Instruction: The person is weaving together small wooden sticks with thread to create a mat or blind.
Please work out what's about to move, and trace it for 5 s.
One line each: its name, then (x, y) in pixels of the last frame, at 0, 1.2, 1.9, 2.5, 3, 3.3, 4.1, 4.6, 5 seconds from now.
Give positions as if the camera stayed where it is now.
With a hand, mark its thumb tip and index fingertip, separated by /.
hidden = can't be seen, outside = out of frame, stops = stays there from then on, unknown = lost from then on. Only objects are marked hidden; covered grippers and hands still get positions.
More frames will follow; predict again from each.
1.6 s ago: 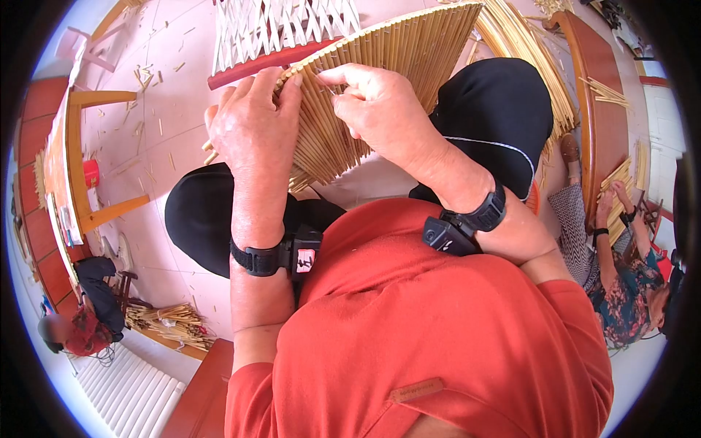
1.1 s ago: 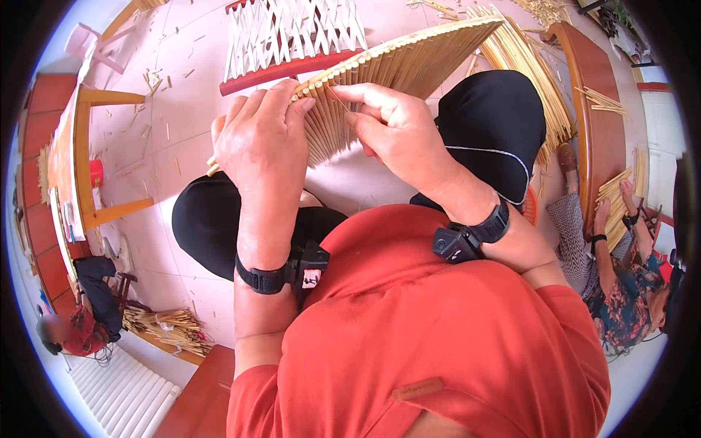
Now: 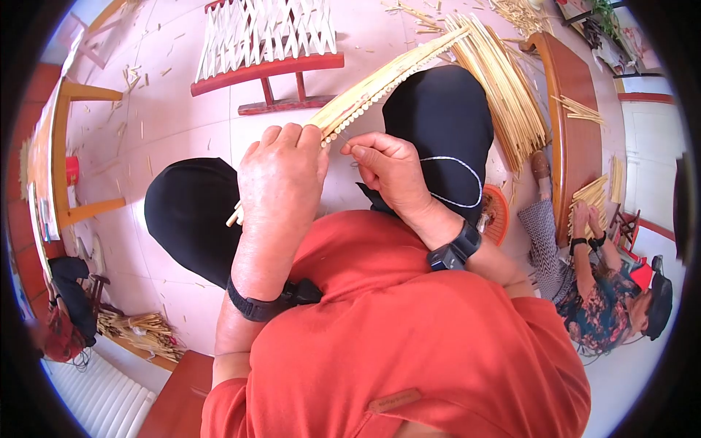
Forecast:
woven stick mat: (350, 104) hidden (263, 52) (263, 61) (260, 70) (271, 76) (276, 58) (279, 57) (298, 53)
needle with white thread: (460, 162) hidden (290, 131) (262, 117) (242, 115) (229, 72) (191, 124) (293, 88) (294, 63)
right hand: (353, 147)/(343, 152) (398, 141)/(387, 136) (313, 127)/(305, 124) (269, 117)/(267, 113) (251, 114)/(246, 115) (227, 74)/(225, 69) (182, 119)/(186, 123) (294, 41)/(290, 48) (303, 43)/(311, 31)

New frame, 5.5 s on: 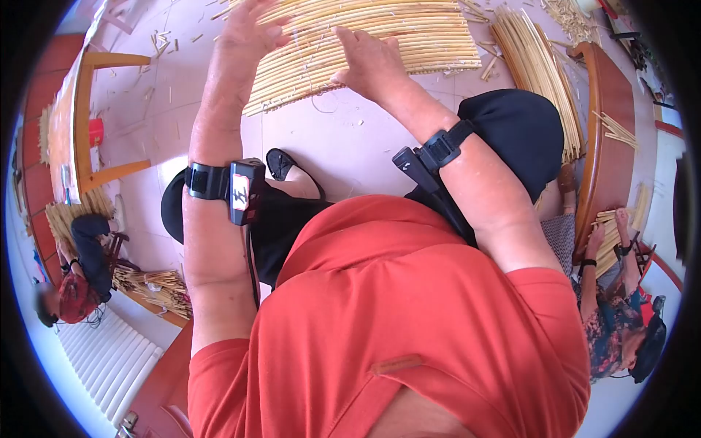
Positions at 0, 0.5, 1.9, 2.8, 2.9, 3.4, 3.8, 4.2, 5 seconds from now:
woven stick mat: (345, 38) (351, 39) (344, 38) (352, 43) (353, 43) (342, 37) (332, 41) (330, 47) (314, 54)
needle with white thread: (312, 49) (316, 51) (300, 68) (287, 61) (292, 59) (330, 33) (354, 42) (333, 63) (321, 95)
left hand: (279, 27)/(274, 19) (315, 84)/(309, 81) (233, 95)/(232, 86) outside outside outside (236, 100)/(235, 106) (259, 96)/(283, 94) (259, 94)/(286, 89)
right hand: (339, 76)/(340, 31) (337, 78)/(340, 30) (329, 79)/(333, 33) (327, 81)/(327, 33) (327, 79)/(326, 34) (369, 56)/(363, 28) (406, 42)/(406, 42) (410, 74)/(396, 51) (338, 111)/(337, 104)

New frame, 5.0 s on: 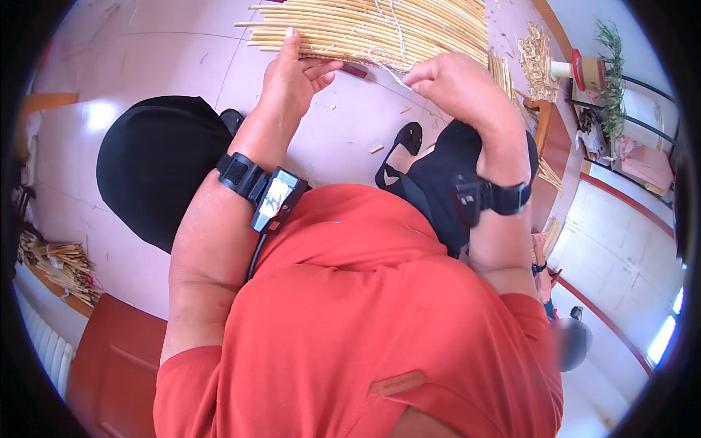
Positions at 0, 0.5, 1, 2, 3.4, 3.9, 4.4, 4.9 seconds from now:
woven stick mat: (372, 24) (373, 27) (373, 27) (374, 26) (369, 19) (360, 12) outside hidden
needle with white thread: (392, 68) (394, 78) (377, 55) (361, 55) (336, 52) (359, 46) outside (626, 227)
left hand: (291, 33)/(314, 43) (377, 89)/(379, 87) (314, 81)/(313, 79) (300, 37)/(324, 48) (300, 40)/(319, 48) (293, 38)/(312, 46) (322, 53)/(327, 59) (395, 72)/(398, 55)
right hand: (408, 92)/(400, 84) (419, 89)/(408, 84) (410, 47)/(402, 49) (378, 48)/(371, 49) (351, 47)/(353, 46) (364, 54)/(358, 12) (464, 4)/outside (667, 195)/(666, 155)

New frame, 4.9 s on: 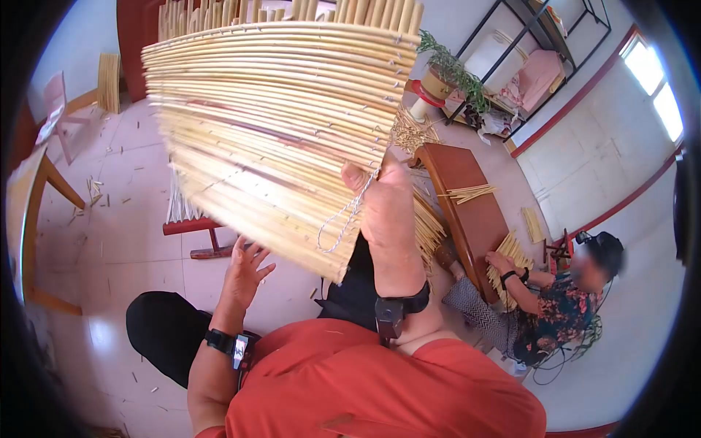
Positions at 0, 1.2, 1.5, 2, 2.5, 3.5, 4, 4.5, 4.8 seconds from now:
woven stick mat: (285, 126) (224, 214) (224, 214) (227, 209) (222, 204) (207, 216) stops
needle with white thread: (345, 217) (264, 261) (292, 250) (289, 226) (265, 238) (258, 242) (254, 248) (252, 239) (259, 239)
left hand: (237, 251)/(249, 234) (251, 268)/(243, 242) (285, 301)/(284, 293) (267, 240)/(273, 240) (253, 244)/(258, 240) (254, 250)/(256, 245) (252, 253)/(255, 250) (250, 243)/(252, 240) (249, 249)/(247, 245)
right hand: (339, 165)/(343, 137) (269, 270)/(266, 265) (313, 257)/(312, 250) (297, 229)/(294, 220) (267, 237)/(267, 234) (261, 241)/(258, 236) (254, 248)/(256, 245) (252, 235)/(253, 231) (262, 238)/(258, 229)

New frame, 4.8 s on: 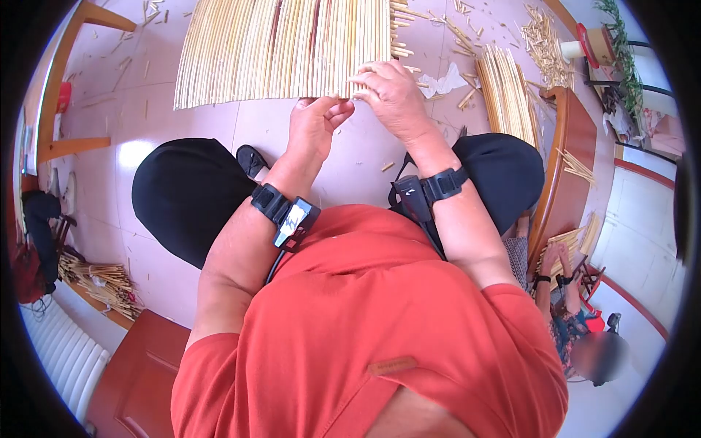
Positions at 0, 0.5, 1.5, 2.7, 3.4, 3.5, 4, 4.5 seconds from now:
woven stick mat: (290, 44) (287, 56) (324, 30) (349, 26) (352, 30) (353, 31) (355, 29) (344, 28)
needle with white thread: (356, 92) (334, 97) (358, 93) (373, 81) (359, 60) (346, 54) (375, 64) (350, 49)
left hand: (334, 99)/(333, 91) (332, 98)/(335, 97) (351, 84)/(351, 76) (311, 8)/(319, 3) (303, 9)/(305, 5) (303, 29)/(300, 20) (346, 68)/(348, 71) (335, 67)/(351, 51)
right hand: (360, 93)/(359, 79) (337, 87)/(336, 83) (377, 91)/(382, 89) (392, 72)/(395, 82) (395, 89)/(399, 95) (395, 88)/(399, 94) (398, 88)/(400, 93) (389, 82)/(391, 87)

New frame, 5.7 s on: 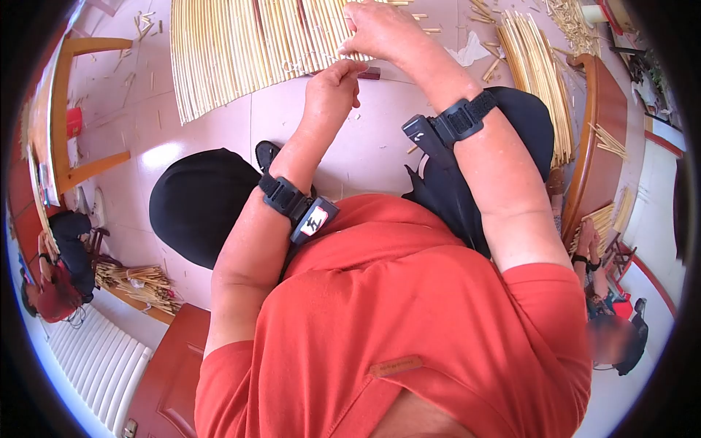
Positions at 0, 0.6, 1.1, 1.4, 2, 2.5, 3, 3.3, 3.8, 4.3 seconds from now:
woven stick mat: (268, 35) (263, 39) (296, 18) (298, 5) hidden outside hidden hidden hidden (427, 121)
needle with white thread: (312, 64) (347, 53) (307, 36) (392, 31) outside hidden hidden hidden (676, 219) (630, 151)
left hand: (353, 76)/(365, 73) (351, 73)/(360, 69) (218, 85)/(202, 73) (319, 67)/(324, 33) unknown
right hand: (351, 38)/(357, 25) (349, 39)/(356, 31) outside outside (412, 307)/(423, 323) (503, 286)/(527, 303) unknown

